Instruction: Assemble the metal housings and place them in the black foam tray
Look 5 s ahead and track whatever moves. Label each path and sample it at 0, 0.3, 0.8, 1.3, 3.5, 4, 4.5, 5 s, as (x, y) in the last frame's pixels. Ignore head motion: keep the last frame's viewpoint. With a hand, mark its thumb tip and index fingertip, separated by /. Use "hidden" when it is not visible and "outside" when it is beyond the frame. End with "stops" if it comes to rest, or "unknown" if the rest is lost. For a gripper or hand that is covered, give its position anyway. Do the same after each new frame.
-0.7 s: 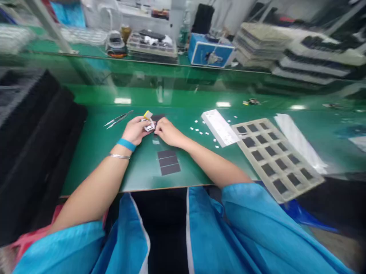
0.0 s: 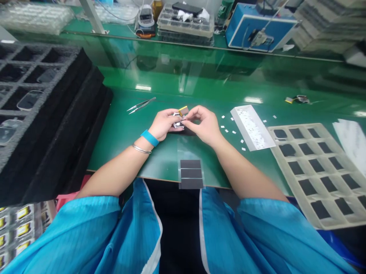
metal housing with yellow-edged battery: (301, 99) (301, 99) (301, 99) (301, 99) hidden hidden (184, 112) (177, 109)
left hand: (184, 118)/(182, 115) (184, 119)/(183, 115) (184, 121)/(185, 115) (183, 119)/(184, 115) outside outside (191, 127)/(188, 101) (180, 111)/(183, 98)
right hand: (182, 122)/(188, 119) (182, 123)/(185, 122) (187, 112)/(187, 112) (185, 115)/(182, 116) unknown

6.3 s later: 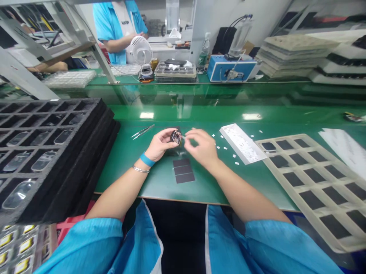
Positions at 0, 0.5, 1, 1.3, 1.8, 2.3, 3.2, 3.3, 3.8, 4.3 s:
metal housing with yellow-edged battery: (176, 138) (176, 139) (178, 140) (175, 136) (181, 147) (177, 148) (181, 153) (180, 151) stops
left hand: (179, 146)/(177, 131) (176, 144)/(178, 131) (180, 147)/(180, 133) (175, 140)/(176, 129) (182, 147)/(185, 140) (181, 146)/(182, 145) stops
right hand: (190, 137)/(187, 140) (191, 136)/(190, 135) (184, 141)/(182, 144) (179, 147)/(180, 139) (186, 140)/(183, 136) (190, 148)/(187, 149) (191, 157)/(192, 159) (190, 151)/(193, 154) (181, 152)/(187, 148) (182, 151)/(184, 147)

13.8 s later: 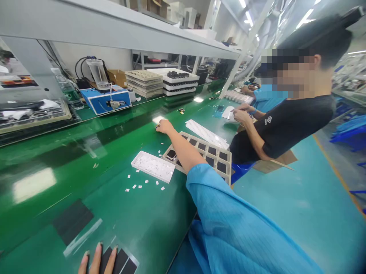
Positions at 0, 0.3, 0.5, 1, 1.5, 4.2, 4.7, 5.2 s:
metal housing with yellow-edged battery: (159, 128) (122, 144) (76, 230) (66, 255) (73, 253) (88, 250) (74, 254) (59, 259)
right hand: (157, 130)/(158, 125) (128, 150)/(117, 136) (92, 229)/(65, 222) (87, 242)/(67, 246) (80, 242)/(81, 245) (76, 240)/(65, 250) unknown

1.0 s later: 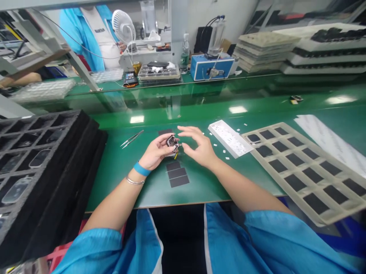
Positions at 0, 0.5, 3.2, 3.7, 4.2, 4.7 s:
metal housing with yellow-edged battery: (172, 142) (175, 144) (176, 151) (170, 148) (165, 145) (168, 151)
right hand: (182, 144)/(177, 137) (179, 142)/(178, 144) (174, 141)/(169, 142) unknown

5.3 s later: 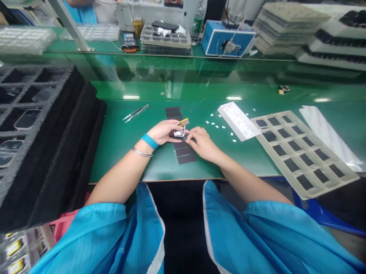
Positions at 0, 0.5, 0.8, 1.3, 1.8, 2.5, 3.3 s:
right hand: (187, 140)/(186, 142) (195, 118)/(200, 120) (186, 126)/(193, 120) (185, 128)/(192, 123) (184, 129)/(187, 126) (182, 129)/(181, 132) (181, 134)/(183, 136)

